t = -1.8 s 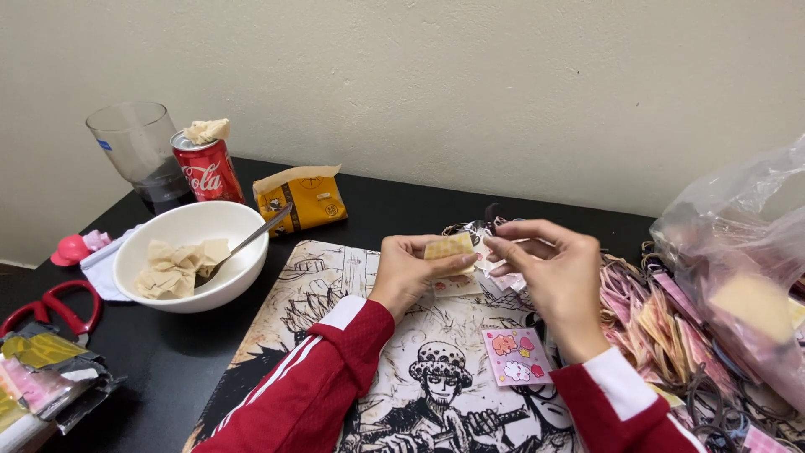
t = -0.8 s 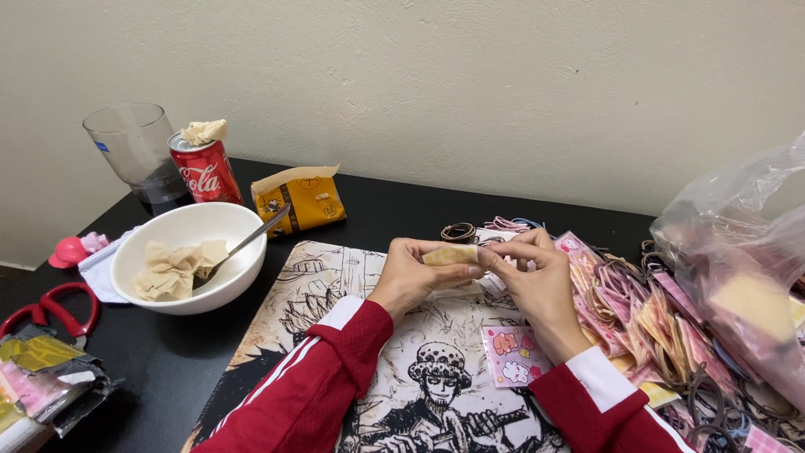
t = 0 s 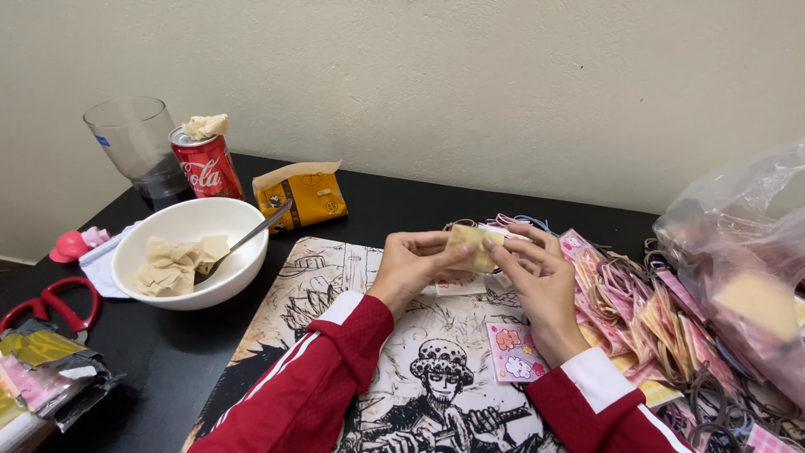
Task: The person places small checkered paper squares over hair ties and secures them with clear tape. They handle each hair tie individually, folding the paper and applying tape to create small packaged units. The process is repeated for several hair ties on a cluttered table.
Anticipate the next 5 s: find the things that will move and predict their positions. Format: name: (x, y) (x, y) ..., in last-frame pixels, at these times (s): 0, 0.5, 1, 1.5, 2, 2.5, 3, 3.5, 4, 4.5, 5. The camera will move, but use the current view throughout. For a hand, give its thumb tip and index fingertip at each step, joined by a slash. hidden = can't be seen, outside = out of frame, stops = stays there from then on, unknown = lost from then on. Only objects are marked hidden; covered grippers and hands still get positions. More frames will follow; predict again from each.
yellow checkered paper packet: (473, 248) (467, 246) (474, 254) (464, 238) (478, 244) (470, 257) (473, 253) (474, 252) (474, 251) (471, 253) (464, 265)
left hand: (480, 251)/(473, 236) (470, 242)/(463, 236) (474, 243)/(471, 241) (462, 230)/(460, 229) (468, 245)/(464, 228) (473, 247)/(468, 239) (479, 251)/(475, 234) (477, 258)/(473, 235) (477, 256)/(473, 235) (470, 237)/(465, 234) (477, 252)/(470, 241)
right hand: (487, 247)/(490, 243) (487, 241)/(479, 240) (476, 249)/(467, 252) (496, 252)/(507, 223) (498, 243)/(500, 231) (496, 241)/(497, 234) (506, 235)/(498, 242) (500, 241)/(501, 238) (500, 240)/(503, 236) (496, 244)/(501, 239) (479, 254)/(483, 247)

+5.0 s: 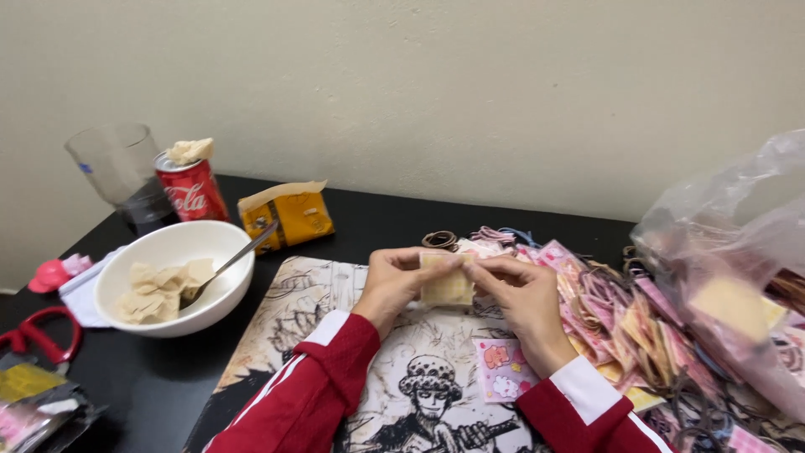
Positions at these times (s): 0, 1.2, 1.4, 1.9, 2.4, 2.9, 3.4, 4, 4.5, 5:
yellow checkered paper packet: (447, 279) outside hidden hidden hidden hidden hidden hidden hidden hidden
yellow checkered paper packet: hidden (428, 273) (425, 267) (453, 263) (463, 242) (451, 251) (453, 262) (456, 264) (451, 257) (433, 272)
left hand: (460, 266)/(454, 255) (443, 285)/(444, 246) (448, 272)/(446, 267) (456, 269)/(461, 255) (403, 218)/(427, 233) (458, 254)/(451, 243) (461, 261)/(456, 249) (461, 264)/(461, 258) (453, 256)/(452, 252) (457, 261)/(449, 257)
right hand: (463, 267)/(467, 261) outside (632, 188)/(633, 185) (479, 246)/(464, 261) (487, 251)/(490, 249) (461, 260)/(473, 241) (460, 261)/(464, 254) (482, 254)/(477, 256) (500, 248)/(497, 254) (519, 317)/(523, 309)

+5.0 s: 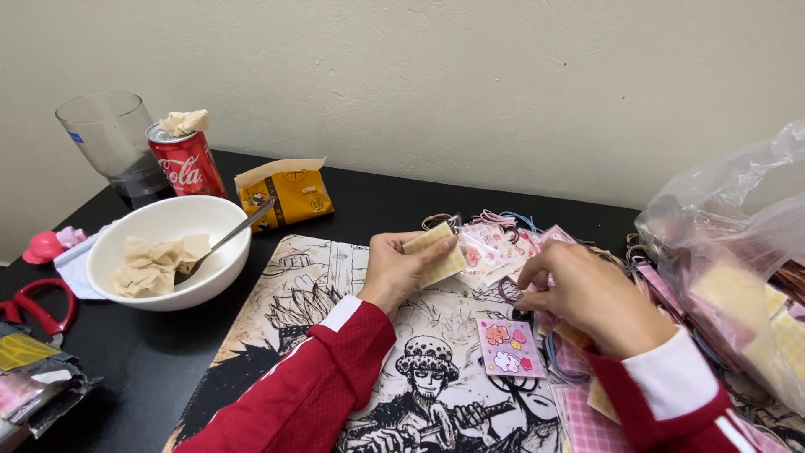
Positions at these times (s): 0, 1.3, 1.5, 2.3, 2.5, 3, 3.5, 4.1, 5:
yellow checkered paper packet: (435, 254) (440, 252) (444, 257) (436, 248) (452, 243) (449, 245) (456, 249) (463, 237) (457, 269)
purple hair ties: (511, 291) (484, 241) (492, 239) (474, 248) (489, 238) (481, 238) hidden hidden hidden
left hand: (460, 244)/(452, 240) (472, 268)/(461, 238) (472, 271)/(462, 238) (472, 268)/(459, 237) (477, 261)/(462, 237) (465, 250)/(454, 238) (463, 241)/(457, 234) (462, 242)/(455, 234) (471, 254)/(464, 237)
right hand: (521, 302)/(525, 295) (470, 254)/(475, 244) (472, 247)/(481, 239) (459, 259)/(464, 246) (476, 243)/(477, 236) (463, 245)/(455, 252) (452, 251)/(445, 257) (470, 240)/(460, 250) (479, 243)/(481, 232)

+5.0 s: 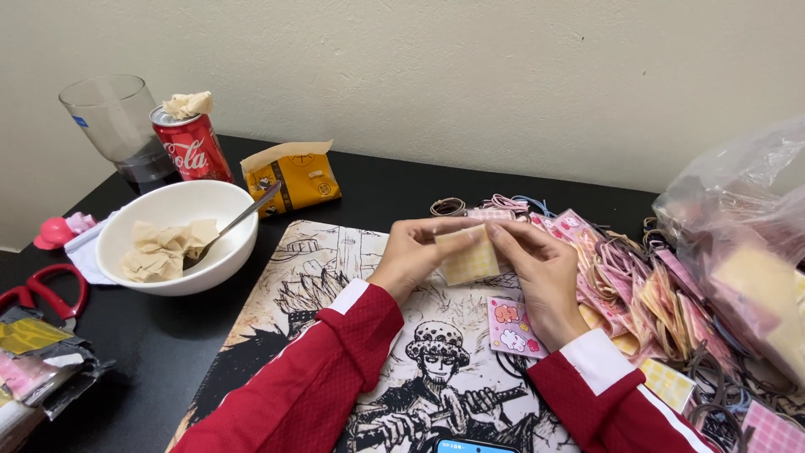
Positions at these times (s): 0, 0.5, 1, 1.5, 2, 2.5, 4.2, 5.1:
yellow checkered paper packet: hidden hidden hidden hidden hidden hidden (446, 251) (470, 228)
left hand: (481, 239)/(474, 221) (478, 237)/(471, 220) (472, 237)/(468, 218) (473, 242)/(468, 219) (473, 247)/(469, 218) (467, 226)/(464, 218) (461, 258)/(445, 208) (476, 236)/(466, 205)
right hand: (490, 228)/(491, 217) (499, 223)/(499, 215) (505, 221)/(508, 214) (503, 221)/(505, 215) (497, 226)/(501, 219) (494, 228)/(509, 208) (692, 153)/(691, 155) (484, 237)/(493, 214)

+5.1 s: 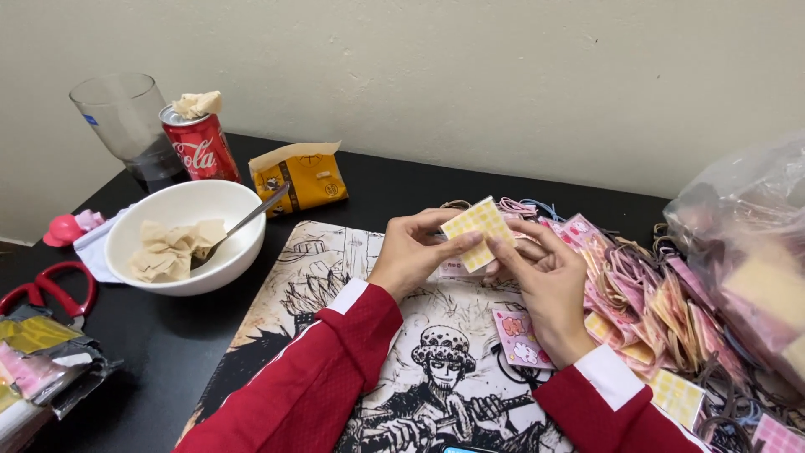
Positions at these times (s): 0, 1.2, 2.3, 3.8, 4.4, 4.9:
yellow checkered paper packet: (479, 234) (478, 250) (405, 213) (426, 229) (429, 229) (440, 235)
brown hair ties: (455, 206) (455, 206) (455, 206) (460, 214) (452, 232) (468, 231)
left hand: (485, 242)/(475, 211) (490, 248)/(486, 243) (421, 208)/(409, 193) (458, 224)/(443, 201) (460, 239)/(443, 195) (464, 249)/(447, 195)
right hand: (493, 244)/(503, 220) (504, 244)/(500, 238) (453, 194)/(444, 190) (459, 217)/(465, 205) (450, 225)/(456, 215) (466, 229)/(469, 217)

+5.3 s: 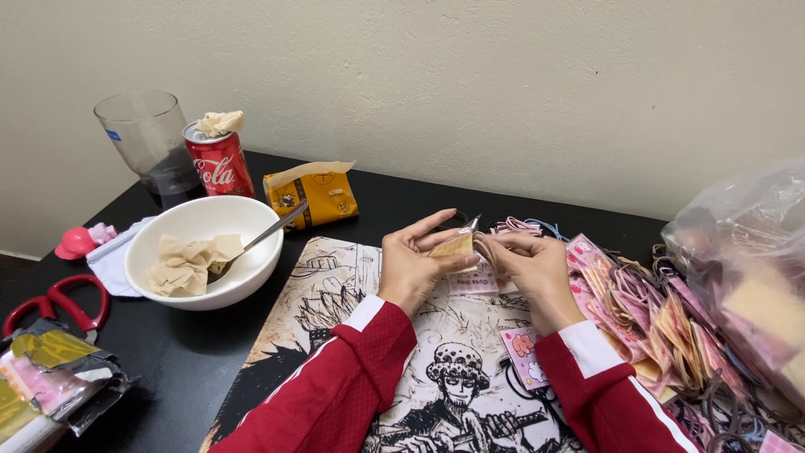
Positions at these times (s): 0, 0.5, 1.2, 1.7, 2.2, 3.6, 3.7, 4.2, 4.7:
yellow checkered paper packet: (453, 249) (441, 242) (478, 246) (483, 253) (484, 252) (494, 239) (494, 239) (508, 235) (510, 233)
brown hair ties: (487, 253) (478, 234) hidden hidden hidden hidden hidden hidden hidden
left hand: (476, 264)/(453, 207) (479, 257)/(463, 218) (474, 248)/(467, 232) (481, 249)/(473, 236) (477, 245)/(471, 234) (496, 228)/(495, 209) (495, 230)/(496, 210) (503, 253)/(496, 224) (506, 249)/(499, 222)
right hand: (483, 242)/(481, 236) (487, 223)/(468, 250) (473, 249)/(475, 238) (481, 239)/(474, 234) (474, 253)/(468, 248) (547, 196)/(512, 229) (541, 201)/(514, 224) (532, 218)/(528, 211) (528, 216)/(530, 208)

